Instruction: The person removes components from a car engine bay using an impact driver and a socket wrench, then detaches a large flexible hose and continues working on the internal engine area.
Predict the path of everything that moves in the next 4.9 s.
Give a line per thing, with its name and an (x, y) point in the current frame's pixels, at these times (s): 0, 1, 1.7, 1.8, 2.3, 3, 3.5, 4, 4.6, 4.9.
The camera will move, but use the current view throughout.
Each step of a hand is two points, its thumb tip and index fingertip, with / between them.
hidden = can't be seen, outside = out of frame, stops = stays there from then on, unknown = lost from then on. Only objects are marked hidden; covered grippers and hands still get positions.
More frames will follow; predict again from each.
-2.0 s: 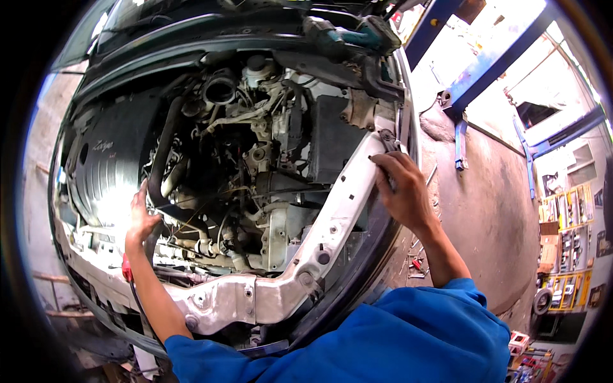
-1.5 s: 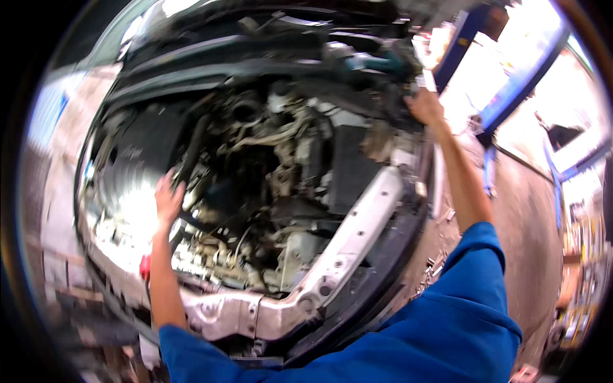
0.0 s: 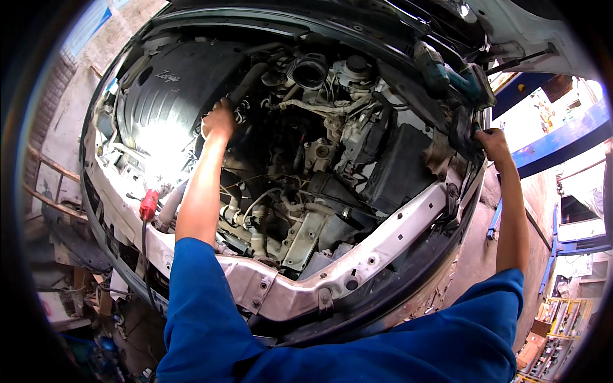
green and yellow handled screwdriver: hidden (501, 170) (366, 132) (336, 127) (298, 107) (301, 103) (314, 96) stops
long black rubber hose: (238, 96) (234, 113) (231, 119) (235, 114) (225, 111) (223, 110) (228, 107) (221, 111) stops
left hand: (226, 118)/(221, 105) (240, 126)/(228, 130) (238, 134)/(230, 141) (237, 131)/(225, 134) (220, 127)/(210, 122) (210, 129)/(205, 120) (214, 124)/(208, 122) (218, 123)/(207, 122) (214, 126)/(205, 121) (214, 126)/(206, 121)
right hand: (474, 131)/(482, 141) (511, 187)/(497, 190) (372, 159)/(368, 152) (340, 146)/(341, 140) (296, 109)/(305, 113) (297, 107)/(305, 108) (304, 101)/(314, 106) (310, 101)/(315, 103) (316, 96)/(314, 98) (311, 100)/(318, 89)

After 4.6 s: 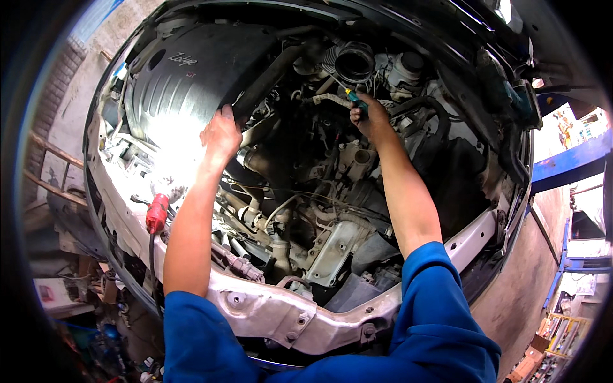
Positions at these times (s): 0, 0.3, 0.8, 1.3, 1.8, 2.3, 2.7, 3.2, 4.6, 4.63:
right hand: (359, 93)/(356, 95) (353, 96)/(360, 84) (352, 97)/(356, 89) (346, 106)/(350, 88) (350, 99)/(356, 96) (349, 97)/(353, 97) (352, 97)/(355, 96) (354, 97)/(356, 98) stops

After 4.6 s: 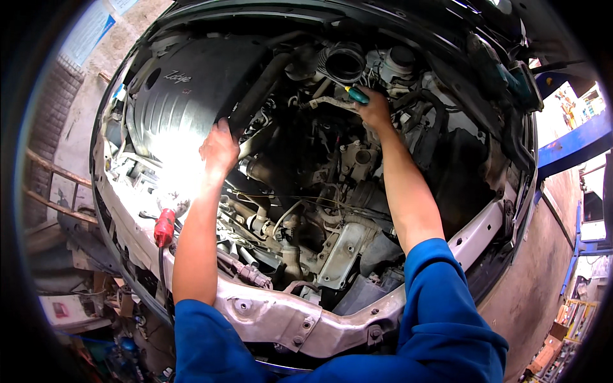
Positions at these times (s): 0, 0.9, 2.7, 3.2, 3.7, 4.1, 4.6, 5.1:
right hand: (353, 100)/(357, 90) (353, 99)/(354, 96) (362, 84)/(355, 89) (359, 92)/(356, 90) (360, 91)/(354, 88) (350, 98)/(352, 91) (354, 89)/(352, 94) (349, 89)/(348, 91)

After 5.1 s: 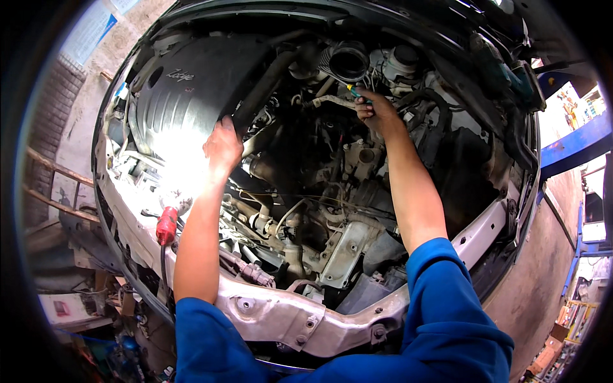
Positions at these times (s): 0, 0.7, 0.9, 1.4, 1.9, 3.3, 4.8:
green and yellow handled screwdriver: (350, 87) (357, 88) (357, 86) (363, 85) (361, 95) (351, 45) (348, 43)
long black rubber hose: (247, 111) (255, 107) (251, 108) (255, 107) (259, 104) (314, 74) (314, 74)
left hand: (236, 132)/(227, 119) (242, 129)/(234, 114) (243, 128)/(233, 120) (251, 124)/(239, 120) (252, 124)/(241, 118) (309, 70)/(309, 63) (303, 70)/(304, 65)
right hand: (359, 87)/(358, 89) (360, 98)/(364, 85) (364, 89)/(361, 88) (372, 85)/(368, 85) (369, 110)/(370, 105) (368, 66)/(375, 52) (366, 65)/(371, 50)

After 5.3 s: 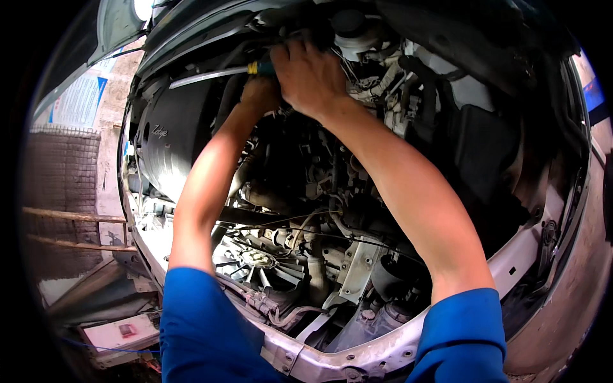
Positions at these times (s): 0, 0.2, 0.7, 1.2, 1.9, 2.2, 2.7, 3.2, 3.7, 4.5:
green and yellow handled screwdriver: (252, 68) (248, 114) (188, 204) (198, 214) (199, 217) (199, 217) (230, 149) (258, 149) (284, 149) (304, 133)
long black rubber hose: (228, 101) (228, 101) (228, 101) (228, 101) (217, 144) (231, 146) (239, 157) (253, 159) (257, 141) (276, 131)
left hand: (275, 96)/(277, 85) (252, 143)/(269, 119) (189, 201)/(207, 222) (198, 215)/(212, 236) (204, 221)/(225, 247) (207, 221)/(224, 241) (252, 151)/(251, 149) (266, 162)/(261, 160) (290, 159)/(280, 158) (311, 143)/(297, 141)
right hand: (286, 72)/(285, 53) (282, 128)/(277, 111) (295, 78)/(290, 83) (288, 71)/(283, 63) (278, 61)/(274, 61) (290, 54)/(279, 55) (277, 74)/(279, 76) (286, 73)/(288, 75) (285, 75)/(289, 78) (316, 101)/(319, 109)

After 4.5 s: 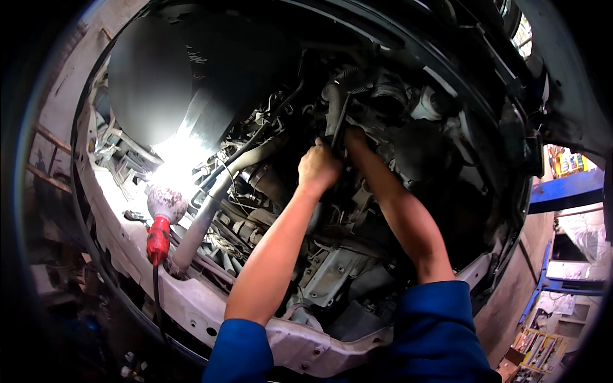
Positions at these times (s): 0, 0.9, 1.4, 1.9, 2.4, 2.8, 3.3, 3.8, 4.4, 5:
green and yellow handled screwdriver: (333, 144) (397, 207) (400, 195) (399, 189) (387, 204) (383, 212) (376, 210) (384, 204) (396, 203) (407, 205)
left hand: (339, 155)/(319, 147) (338, 66)/(334, 55) (324, 83)/(325, 76) (323, 84)/(323, 76) (317, 86)/(317, 83) (319, 105)/(320, 110) (301, 109)/(303, 106) (327, 108)/(317, 104) (325, 107)/(314, 102) (330, 105)/(318, 96)
right hand: (343, 119)/(337, 126) (407, 230)/(406, 198) (415, 221)/(411, 190) (411, 217)/(409, 192) (400, 228)/(395, 207) (398, 236)/(391, 207) (389, 236)/(385, 205) (392, 232)/(393, 199) (403, 229)/(404, 192) (413, 228)/(416, 191)

